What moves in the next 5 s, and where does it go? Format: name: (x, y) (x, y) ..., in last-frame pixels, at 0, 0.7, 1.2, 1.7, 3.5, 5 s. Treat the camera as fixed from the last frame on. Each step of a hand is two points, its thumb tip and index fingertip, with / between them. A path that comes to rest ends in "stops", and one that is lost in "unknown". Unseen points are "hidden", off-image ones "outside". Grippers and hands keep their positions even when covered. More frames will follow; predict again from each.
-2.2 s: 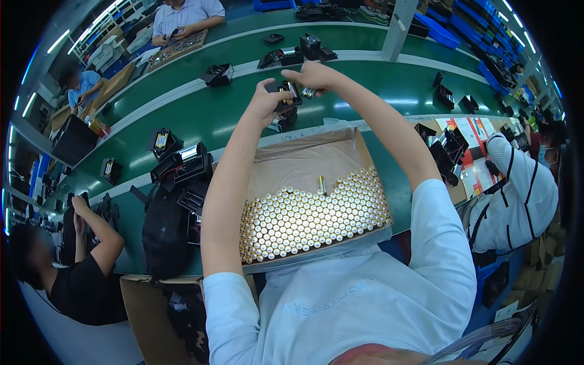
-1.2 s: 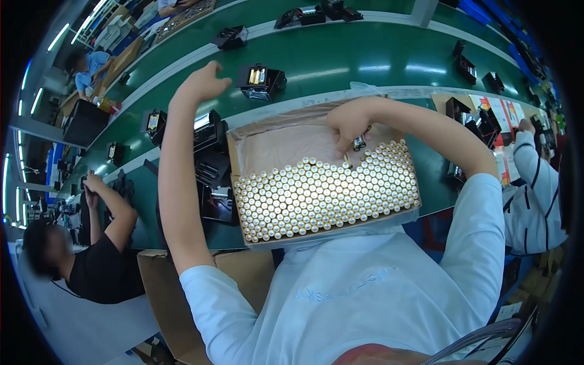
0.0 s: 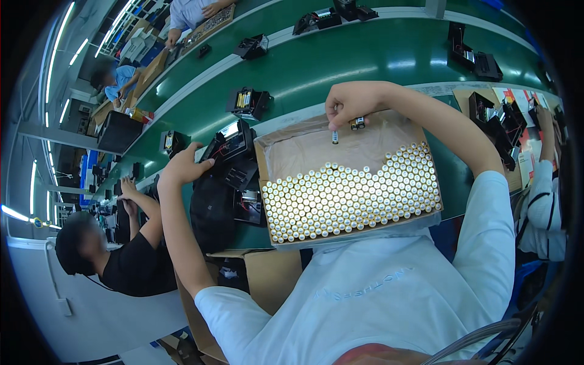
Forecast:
black plastic battery housing: (461, 50) (461, 50) (461, 50) (455, 41) (353, 62) (304, 70)
handful of gold AA batteries: (349, 128) (328, 52) (403, 43) (403, 24) hidden (304, 59)
left hand: (209, 159)/(202, 148) (338, 53)/(341, 37) (411, 16)/(404, 10) (409, 17)/(416, 25) (326, 45)/(325, 46) (304, 66)/(292, 53)
right hand: (337, 126)/(342, 125) (340, 52)/(341, 52) (386, 24)/(379, 25) (390, 8)/(383, 10) (345, 57)/(343, 46) (309, 57)/(314, 55)

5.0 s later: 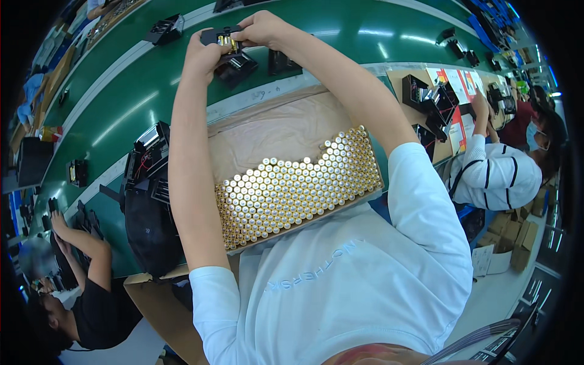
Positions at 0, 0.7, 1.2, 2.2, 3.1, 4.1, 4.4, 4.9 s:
black plastic battery housing: (231, 57) (206, 74) (184, 83) (112, 126) stops
black plastic battery housing: (283, 62) (283, 62) (271, 64) (293, 51) (265, 53) (255, 60) (243, 67) (235, 47)
handful of gold AA batteries: (226, 42) (199, 61) hidden hidden hidden hidden hidden hidden
handful of gold AA batteries: hidden hidden (330, 156) (291, 44) (280, 44) (301, 63) hidden hidden
left hand: (226, 50)/(213, 35) (200, 58)/(187, 38) (224, 75)/(244, 60) (270, 36)/(275, 28) (268, 37)/(257, 33) (261, 49)/(243, 28) (215, 51)/(202, 39) (293, 35)/(292, 15)
right hand: (232, 39)/(237, 36) (243, 49)/(250, 54) (334, 161)/(329, 150) (269, 28)/(275, 17) (277, 50)/(278, 42) (270, 47)/(286, 60) (348, 132)/(336, 119) (352, 157)/(341, 144)

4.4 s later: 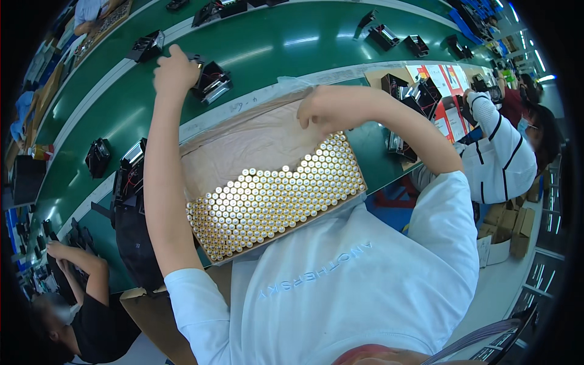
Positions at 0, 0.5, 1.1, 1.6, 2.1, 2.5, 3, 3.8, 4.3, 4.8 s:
black plastic battery housing: (210, 80) (83, 160) stops
black plastic battery housing: (381, 34) (381, 34) (381, 34) (358, 24) (330, 31) (287, 34) (266, 48) (218, 65) stops
handful of gold AA batteries: hidden hidden (349, 100) (408, 38) (323, 27) hidden hidden (195, 70) stops
handful of gold AA batteries: hidden hidden hidden hidden hidden hidden hidden hidden (296, 123) (270, 134)
left hand: (193, 64)/(181, 53) (269, 43)/(266, 23) (328, 18)/(331, 4) (318, 28)/(316, 20) (300, 18)/(299, 20) (281, 23)/(271, 21) (265, 34)/(252, 26) (196, 59)/(186, 48) (125, 176)/(121, 151) (115, 189)/(116, 166)
right hand: (325, 136)/(313, 123) (333, 161)/(321, 148) (326, 131)/(321, 123) (359, 46)/(357, 58) (303, 29)/(313, 31) (293, 39)/(295, 36) (251, 24)/(256, 19) (296, 137)/(310, 120) (294, 130)/(300, 133) (270, 145)/(272, 150)

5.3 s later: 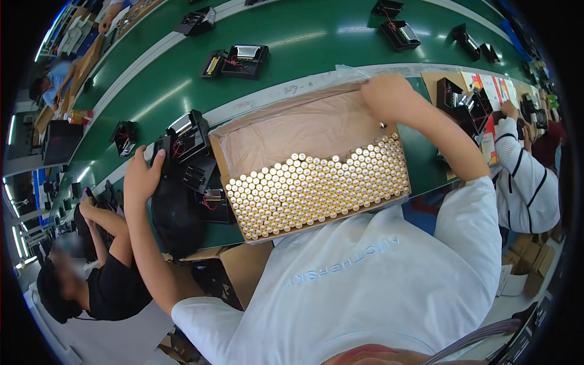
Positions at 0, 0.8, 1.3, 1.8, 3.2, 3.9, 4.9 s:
black plastic battery housing: (182, 137) (176, 136) (214, 83) (261, 47) (228, 58) (204, 70) (178, 89)
handful of gold AA batteries: (325, 119) (326, 113) (203, 56) hidden (231, 46) (208, 55) (182, 82)
left hand: (162, 152)/(150, 144) (163, 144)/(147, 134) (188, 64)/(173, 55) (240, 16)/(238, 19) (225, 39)/(216, 38) (210, 64)/(194, 51) (168, 78)/(168, 69)
right hand: (375, 111)/(381, 104) (336, 123)/(341, 117) (210, 69)/(220, 69) (256, 35)/(269, 34) (237, 46)/(231, 39) (208, 56)/(206, 53) (175, 79)/(173, 74)

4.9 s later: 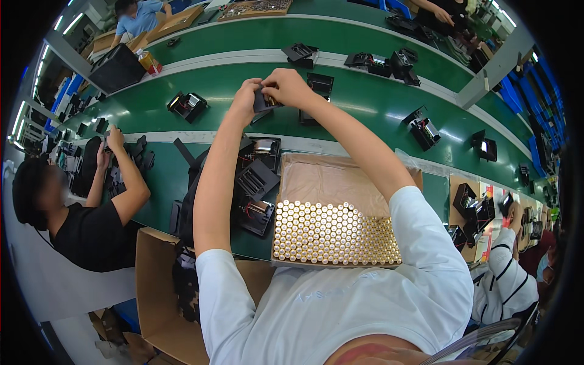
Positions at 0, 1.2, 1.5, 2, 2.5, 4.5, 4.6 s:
black plastic battery housing: (263, 102) (281, 97) (279, 90) (259, 93) (287, 93) (249, 97) (248, 98)
handful of gold AA batteries: hidden hidden (381, 224) (348, 161) (309, 101) (269, 102) (267, 103)
left hand: (258, 88)/(260, 80) (290, 76)/(285, 66) (282, 85)/(276, 64) (275, 94)/(266, 80) (277, 79)/(282, 77) (244, 78)/(239, 79) (241, 78)/(236, 79)
right hand: (266, 93)/(265, 87) (395, 221)/(391, 211) (379, 226)/(386, 221) (379, 213)/(391, 212) (289, 75)/(308, 87) (250, 90)/(255, 91) (249, 91)/(253, 92)

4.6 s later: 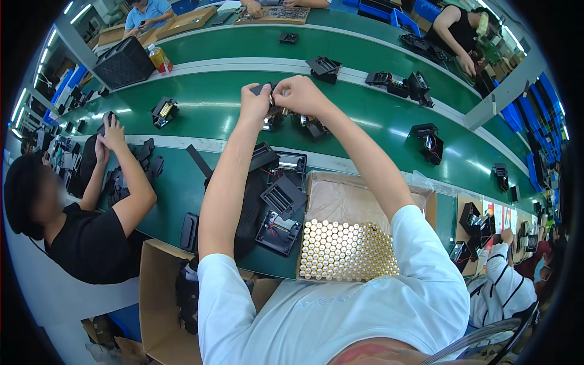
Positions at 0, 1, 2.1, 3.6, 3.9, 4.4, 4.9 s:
black plastic battery housing: (271, 108) (251, 114) (211, 115) (288, 102) (320, 113) (311, 115) (310, 119)
black plastic battery housing: (427, 143) (427, 143) (381, 132) (354, 156) stops
handful of gold AA batteries: (294, 115) (262, 100) hidden hidden hidden hidden hidden
left hand: (266, 86)/(259, 86) (259, 94)/(246, 84) (235, 85)/(226, 83) (290, 89)/(287, 83) (311, 91)/(313, 87) (304, 92)/(307, 93) (305, 95)/(309, 96)
right hand: (276, 101)/(279, 102) (250, 83)/(257, 78) (371, 133)/(371, 120) (338, 79)/(342, 86) (306, 80)/(313, 82) (301, 83)/(305, 84) (294, 85)/(300, 86)

